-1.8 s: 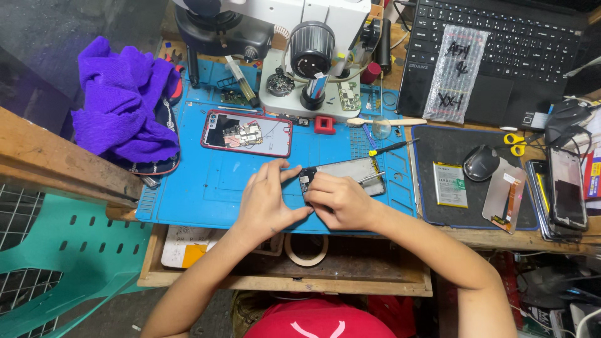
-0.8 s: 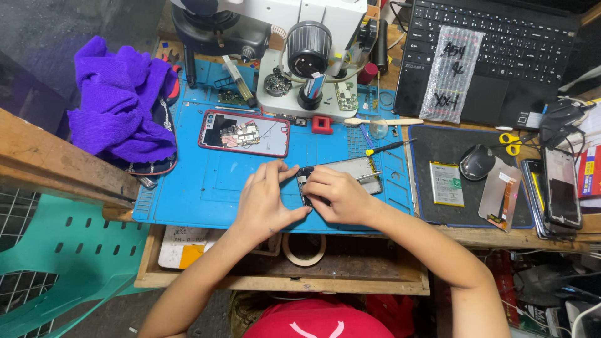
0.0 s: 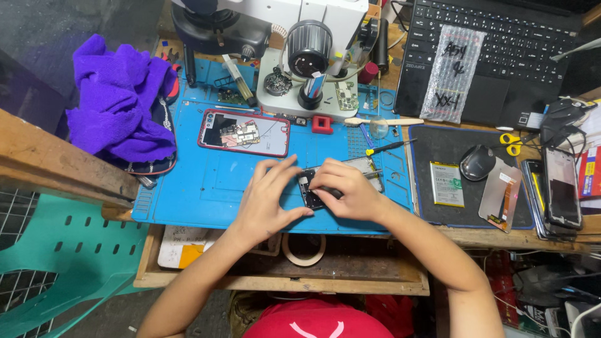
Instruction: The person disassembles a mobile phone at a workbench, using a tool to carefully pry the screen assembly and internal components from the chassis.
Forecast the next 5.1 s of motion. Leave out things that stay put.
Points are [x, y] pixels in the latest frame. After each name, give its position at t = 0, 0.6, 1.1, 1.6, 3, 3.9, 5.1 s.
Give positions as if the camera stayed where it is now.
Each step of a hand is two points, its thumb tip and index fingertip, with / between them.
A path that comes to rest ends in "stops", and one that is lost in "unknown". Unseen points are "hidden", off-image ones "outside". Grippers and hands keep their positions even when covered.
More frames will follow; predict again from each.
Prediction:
metal tweezers: [369, 176] [374, 181] [368, 182] [368, 182] [367, 180] [406, 167] [388, 171]
left hand: [309, 214]/[299, 169] [297, 188]/[294, 189] [309, 216]/[296, 163] [309, 215]/[296, 163] [310, 213]/[297, 161] [306, 218]/[315, 203] [311, 204]/[305, 196]
right hand: [318, 193]/[315, 188] [316, 195]/[314, 190] [313, 202]/[307, 196] [314, 202]/[308, 196] [314, 200]/[309, 196] [347, 160]/[345, 155] [329, 180]/[327, 176]

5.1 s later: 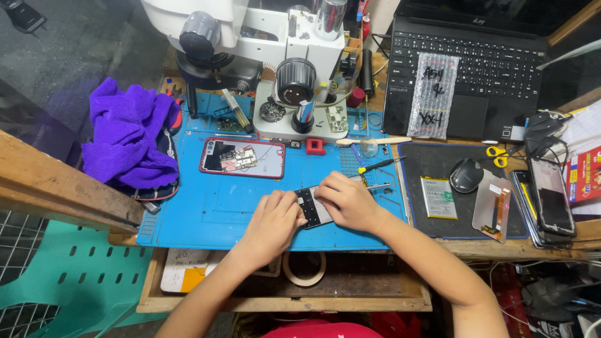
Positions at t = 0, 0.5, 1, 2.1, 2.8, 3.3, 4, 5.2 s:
metal tweezers: [376, 188] [362, 192] [359, 193] stops
left hand: [304, 223]/[298, 216] [309, 235]/[298, 184] [305, 233]/[294, 182] [305, 234]/[284, 172] [293, 216]/[278, 168] [297, 213]/[290, 188] stops
right hand: [321, 200]/[318, 195] [311, 216]/[309, 211] [309, 217]/[305, 214] [310, 228]/[303, 222] [308, 226]/[303, 221] [307, 226]/[303, 221] [308, 224]/[303, 221] [311, 229]/[305, 225]

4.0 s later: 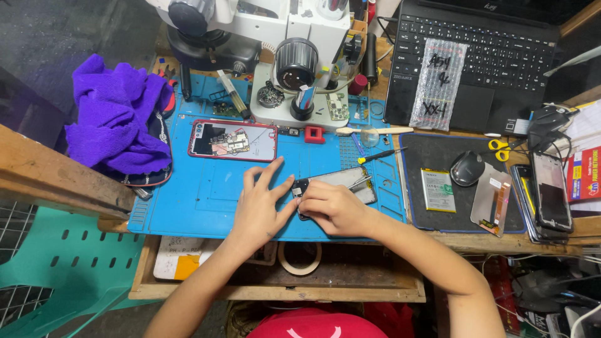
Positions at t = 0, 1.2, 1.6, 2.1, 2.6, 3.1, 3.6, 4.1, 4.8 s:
metal tweezers: [358, 183] [358, 183] [357, 183] [351, 177] [352, 177] [347, 169] [363, 174] [365, 185] [370, 191]
left hand: [296, 202]/[291, 180] [296, 202]/[292, 180] [296, 203]/[292, 180] [294, 203]/[291, 180] [294, 203]/[291, 180] [295, 203]/[292, 181] [291, 195]/[289, 173] [301, 210]/[300, 203] [310, 218]/[301, 187]
right hand: [307, 215]/[303, 212] [310, 220]/[305, 216] [308, 218]/[303, 214] [311, 218]/[304, 215] [309, 220]/[303, 214] [314, 221]/[306, 218] [315, 204]/[311, 199] [311, 206]/[312, 200] [310, 198]/[310, 193]

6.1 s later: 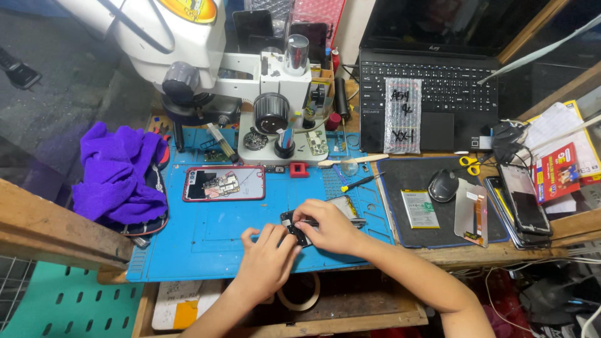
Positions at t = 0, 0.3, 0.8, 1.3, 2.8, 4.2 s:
phone chassis frame: [321, 222] [323, 221] [323, 221] [323, 221] [325, 209] [314, 178]
left hand: [295, 252]/[295, 241] [291, 262]/[300, 256] [294, 252]/[295, 250] [288, 255]/[296, 248] [290, 224]/[303, 190] [272, 131]/[325, 128]
right hand: [298, 226]/[298, 221] [300, 225]/[299, 220] [299, 225]/[299, 219] [300, 227]/[299, 222] [329, 213]/[336, 199] [326, 169]/[324, 164]

